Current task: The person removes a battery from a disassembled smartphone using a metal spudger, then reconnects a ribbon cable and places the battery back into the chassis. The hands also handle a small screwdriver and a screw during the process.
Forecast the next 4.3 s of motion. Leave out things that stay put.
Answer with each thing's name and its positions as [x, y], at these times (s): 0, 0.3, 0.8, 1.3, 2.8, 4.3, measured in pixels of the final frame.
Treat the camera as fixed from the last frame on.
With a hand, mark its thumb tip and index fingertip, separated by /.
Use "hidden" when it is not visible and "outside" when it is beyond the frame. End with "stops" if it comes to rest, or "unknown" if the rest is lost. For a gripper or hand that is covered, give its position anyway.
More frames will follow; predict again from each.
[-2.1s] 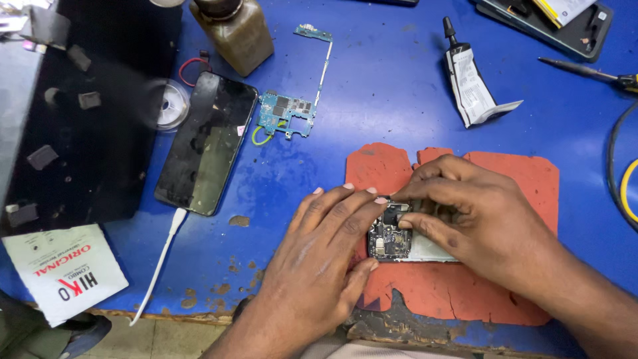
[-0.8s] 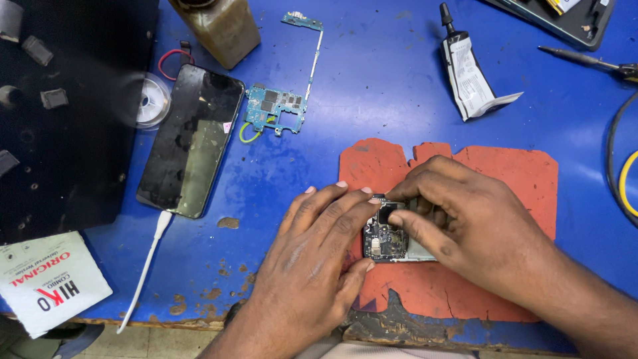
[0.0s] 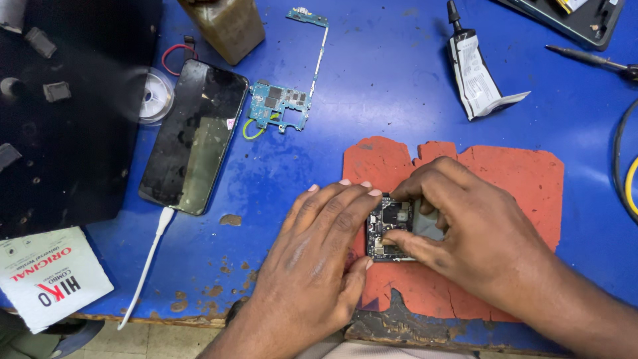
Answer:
left hand: [365, 264]/[373, 194] [366, 265]/[374, 197] [361, 264]/[369, 205] [360, 264]/[359, 253] [353, 259]/[368, 238] [370, 271]/[379, 246]
right hand: [389, 241]/[404, 195] [391, 243]/[403, 199] [393, 240]/[402, 203] [388, 243]/[400, 203] [448, 292]/[404, 241] [442, 209]/[419, 187]

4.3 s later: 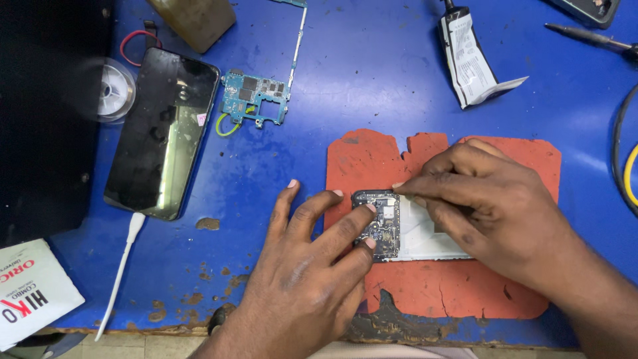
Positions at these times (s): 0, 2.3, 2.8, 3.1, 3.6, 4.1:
metal tweezers: hidden hidden hidden hidden [637, 249] [603, 214]
left hand: [356, 278]/[365, 252] outside unknown

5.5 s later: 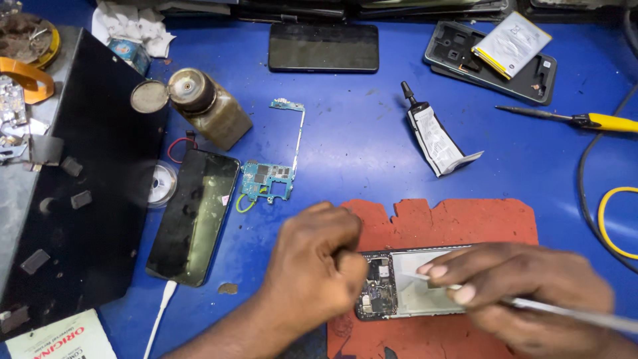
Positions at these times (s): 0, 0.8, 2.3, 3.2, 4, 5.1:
metal tweezers: [528, 304] [504, 289] [475, 234] [472, 234] [477, 242] [478, 239]
left hand: [348, 259]/[344, 254] [378, 261]/[378, 249] [374, 264]/[369, 245] [367, 264]/[371, 254] [362, 268]/[384, 258] [370, 277]/[387, 258]
right hand: [461, 296]/[463, 292] [445, 280]/[457, 278] [436, 252]/[449, 228] [431, 251]/[448, 231] [437, 258]/[457, 237] [434, 256]/[454, 236]

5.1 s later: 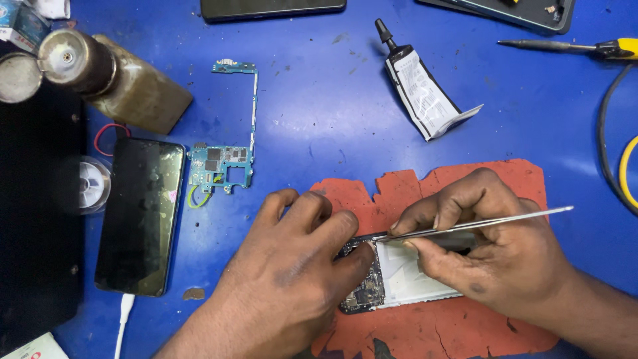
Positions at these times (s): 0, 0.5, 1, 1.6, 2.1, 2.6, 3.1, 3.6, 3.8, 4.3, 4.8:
metal tweezers: [476, 224] [473, 224] [470, 229] [500, 210] [514, 208] [538, 196] [592, 160] [603, 133] [560, 152] [484, 197] [487, 188]
left hand: [342, 284]/[363, 257] [344, 287]/[361, 257] [339, 276]/[362, 259] [334, 284]/[363, 257] [337, 285]/[372, 245] [342, 282]/[377, 244] [342, 285]/[381, 242] [342, 274]/[379, 241] [341, 281]/[377, 240] [343, 278]/[370, 239] [341, 278]/[370, 239]
right hand: [422, 246]/[445, 222] [420, 245]/[444, 223] [421, 246]/[446, 225] [439, 234]/[466, 204] [446, 232]/[476, 202] [469, 219]/[504, 190] [525, 177]/[594, 141] [516, 175]/[547, 150] [486, 196]/[509, 168] [436, 230]/[450, 212] [440, 224]/[452, 206]

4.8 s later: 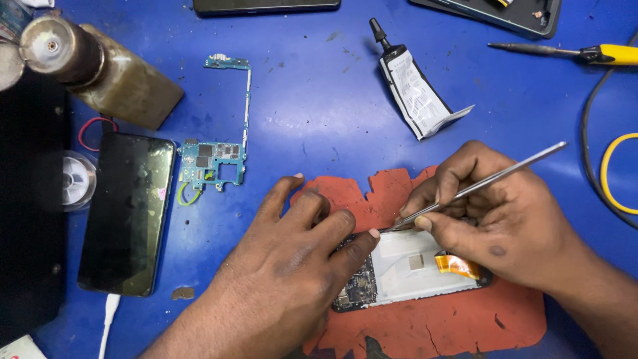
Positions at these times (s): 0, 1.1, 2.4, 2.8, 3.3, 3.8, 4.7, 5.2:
metal tweezers: [478, 185] [489, 186] [553, 168] [566, 154] [502, 200] [462, 215] [465, 217] [468, 220]
left hand: [334, 275]/[363, 236] [332, 275]/[364, 236] [334, 279]/[368, 238] [330, 272]/[365, 243] [326, 280]/[353, 244] [326, 281]/[351, 250] [324, 286]/[351, 253] [321, 286]/[350, 254]
right hand: [432, 222]/[444, 203] [446, 222]/[457, 208] [512, 213]/[520, 201] [514, 182]/[538, 168] [446, 230]/[447, 219] [427, 238]/[424, 229] [426, 241]/[423, 233] [423, 242]/[420, 236]

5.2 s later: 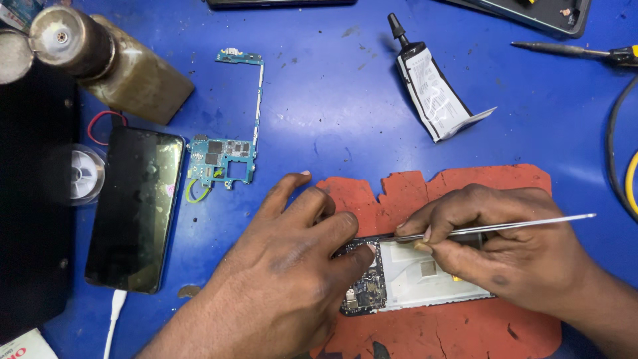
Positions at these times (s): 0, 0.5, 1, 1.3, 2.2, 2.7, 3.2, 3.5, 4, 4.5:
metal tweezers: [488, 228] [550, 207] outside [630, 9] outside [554, 193] stops
silver phone battery with yellow edges: outside outside outside outside [329, 277] [268, 233] [275, 205] [275, 206] [280, 202] [285, 187]
orange ribbon cable: [459, 278] [459, 278] [459, 278] [459, 278] [459, 278] [459, 278] [405, 291] [391, 295] [402, 295] [433, 290]
left hand: [332, 292]/[363, 259] [338, 288]/[371, 260] [339, 290]/[355, 277] [323, 284]/[336, 274] [347, 258]/[354, 216] [270, 201]/[276, 168] [288, 200]/[258, 129] [296, 211]/[263, 142] [301, 214]/[267, 147] [328, 246]/[334, 208]
right hand: [439, 249]/[437, 243] [483, 223]/[493, 212] [572, 2]/outside outside [529, 197]/[545, 164] [528, 254]/[540, 236] [410, 314]/[397, 298] [406, 323]/[378, 307] [405, 323]/[391, 304] [442, 302]/[426, 292]

